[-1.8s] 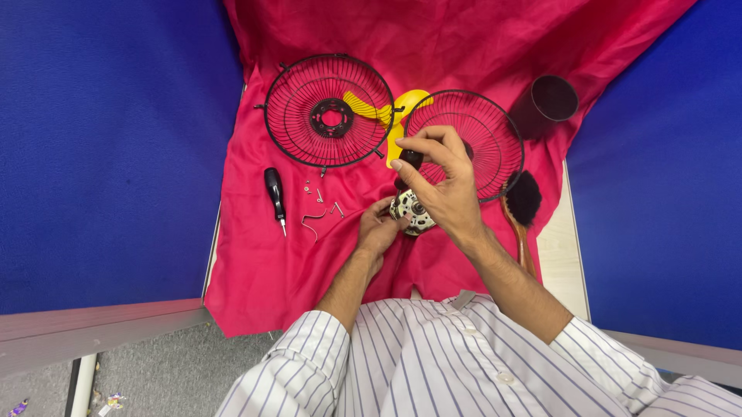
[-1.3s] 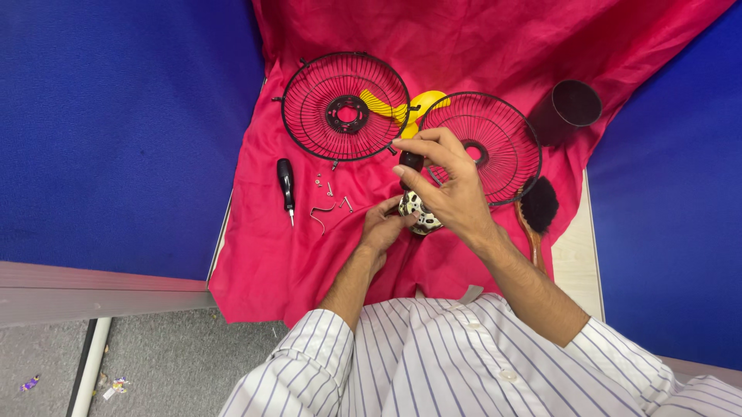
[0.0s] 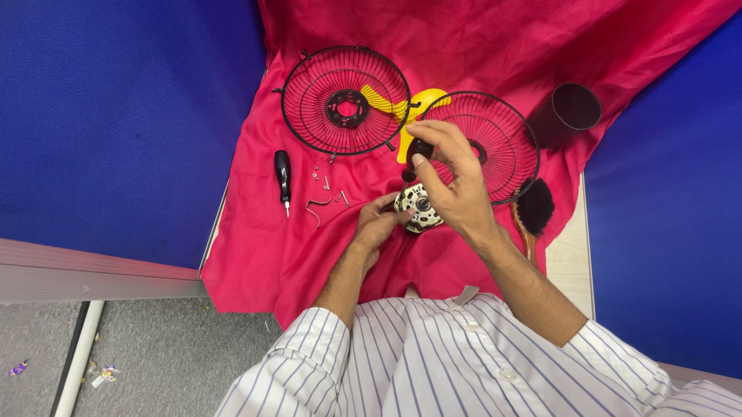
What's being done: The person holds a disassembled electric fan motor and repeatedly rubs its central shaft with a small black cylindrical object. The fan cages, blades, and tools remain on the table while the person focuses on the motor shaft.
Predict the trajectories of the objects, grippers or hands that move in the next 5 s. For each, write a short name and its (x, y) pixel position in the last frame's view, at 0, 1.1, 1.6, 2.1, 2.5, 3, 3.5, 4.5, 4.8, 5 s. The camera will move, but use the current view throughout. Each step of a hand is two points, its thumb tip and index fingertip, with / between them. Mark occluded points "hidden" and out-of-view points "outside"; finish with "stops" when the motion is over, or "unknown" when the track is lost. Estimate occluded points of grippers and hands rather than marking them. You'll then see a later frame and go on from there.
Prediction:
long black-handled screwdriver: (412, 167) (418, 163) (413, 170) (416, 167) (416, 167) (414, 170) (414, 167) (425, 165) stops
left hand: (413, 213)/(406, 194) (410, 214)/(404, 195) (410, 215)/(403, 195) (410, 216)/(401, 195) (410, 214)/(403, 195) (409, 214)/(403, 196) (410, 214)/(403, 196) (393, 194)/(401, 194) (391, 198)/(401, 193) (388, 201)/(399, 194)
right hand: (418, 160)/(412, 131) (425, 152)/(420, 124) (410, 162)/(408, 136) (423, 154)/(417, 126) (422, 154)/(415, 125) (409, 161)/(412, 133) (418, 157)/(411, 128) (436, 151)/(430, 123) (442, 150)/(437, 124) (444, 152)/(437, 126)

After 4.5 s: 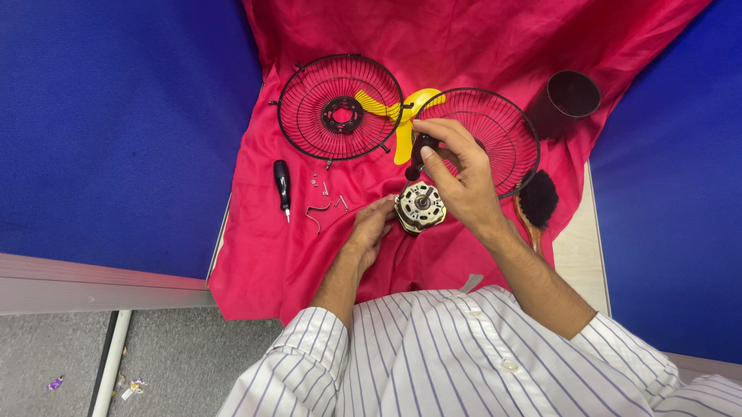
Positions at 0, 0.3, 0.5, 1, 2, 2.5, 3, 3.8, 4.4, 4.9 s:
long black-handled screwdriver: (415, 167) (419, 167) (418, 168) (422, 167) (438, 164) (438, 165) (438, 166) (440, 165) (446, 165) (491, 209)
left hand: (393, 198)/(402, 197) (391, 202)/(402, 197) (390, 205)/(400, 198) (396, 201)/(399, 196) (399, 199)/(397, 197) (398, 198)/(395, 197) (397, 206)/(398, 197) (402, 194)/(400, 192) (390, 181)/(388, 182) (389, 205)/(383, 208)
right hand: (425, 153)/(417, 126) (430, 152)/(423, 126) (433, 153)/(424, 128) (439, 150)/(432, 125) (456, 153)/(455, 129) (456, 152)/(456, 128) (456, 152)/(455, 128) (457, 152)/(456, 129) (465, 151)/(467, 127) (479, 147)/(473, 133)

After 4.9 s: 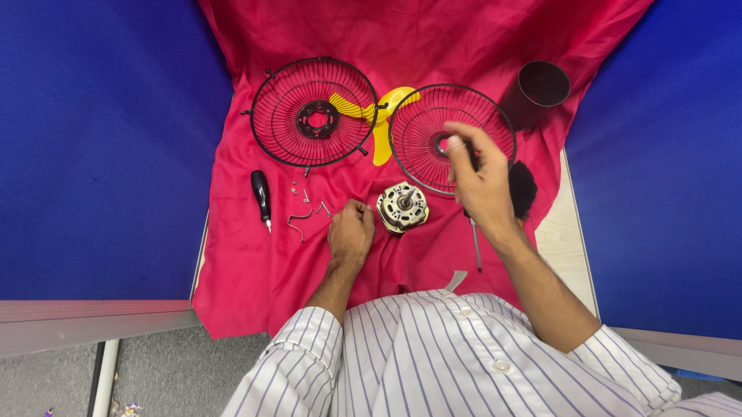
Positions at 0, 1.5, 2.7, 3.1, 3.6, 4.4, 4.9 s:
long black-handled screwdriver: (470, 206) (457, 236) (458, 237) (460, 240) (459, 193) (412, 205) (419, 201)
left hand: (369, 208)/(363, 211) (386, 202)/(378, 186) (399, 217)/(383, 187) (393, 216)/(383, 188) (409, 230)/(379, 190) (387, 230)/(386, 226) (379, 227)/(374, 223)
right hand: (451, 144)/(445, 129) (406, 208)/(406, 183) (407, 222)/(410, 188) (417, 213)/(416, 193) (482, 131)/(471, 152) (418, 172)/(415, 191) (442, 157)/(434, 179)

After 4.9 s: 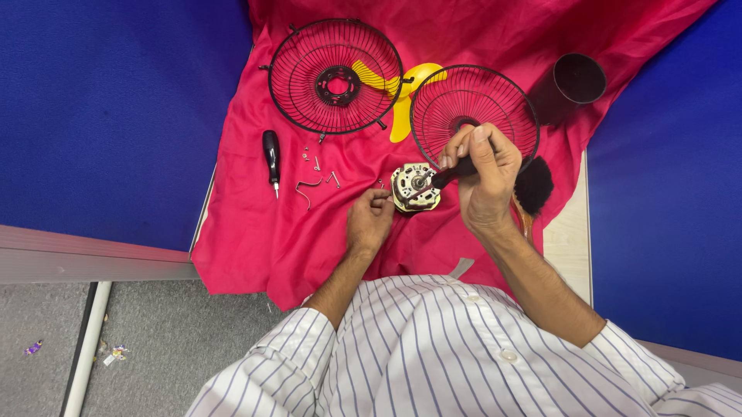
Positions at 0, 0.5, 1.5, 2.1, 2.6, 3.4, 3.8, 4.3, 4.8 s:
long black-handled screwdriver: (448, 175) (436, 181) (431, 182) (425, 175) (416, 176) (417, 172) (415, 171) (408, 166) (409, 168)
left hand: (391, 202)/(385, 197) (399, 203)/(402, 203) (396, 203)/(403, 206) (395, 203)/(400, 205) (396, 203)/(399, 206) (396, 203)/(401, 203) (393, 203)/(398, 203) (421, 205)/(372, 181) (414, 193)/(391, 180)
right hand: (481, 132)/(467, 154) (454, 145)/(447, 164) (438, 150)/(432, 170) (425, 166)/(422, 153) (394, 193)/(405, 151) (404, 183)/(411, 149) (403, 181)/(410, 149) (392, 171)/(406, 137) (393, 179)/(407, 141)

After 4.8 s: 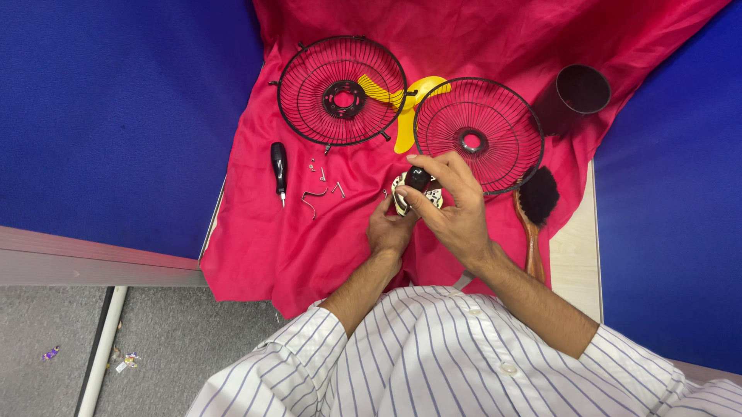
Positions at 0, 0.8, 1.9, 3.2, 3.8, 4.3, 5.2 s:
right hand: (400, 193)/(412, 158) (411, 192)/(413, 160) (423, 189)/(426, 160) (412, 193)/(412, 165) (414, 196)/(415, 167) (427, 185)/(421, 158) (418, 187)/(419, 160)

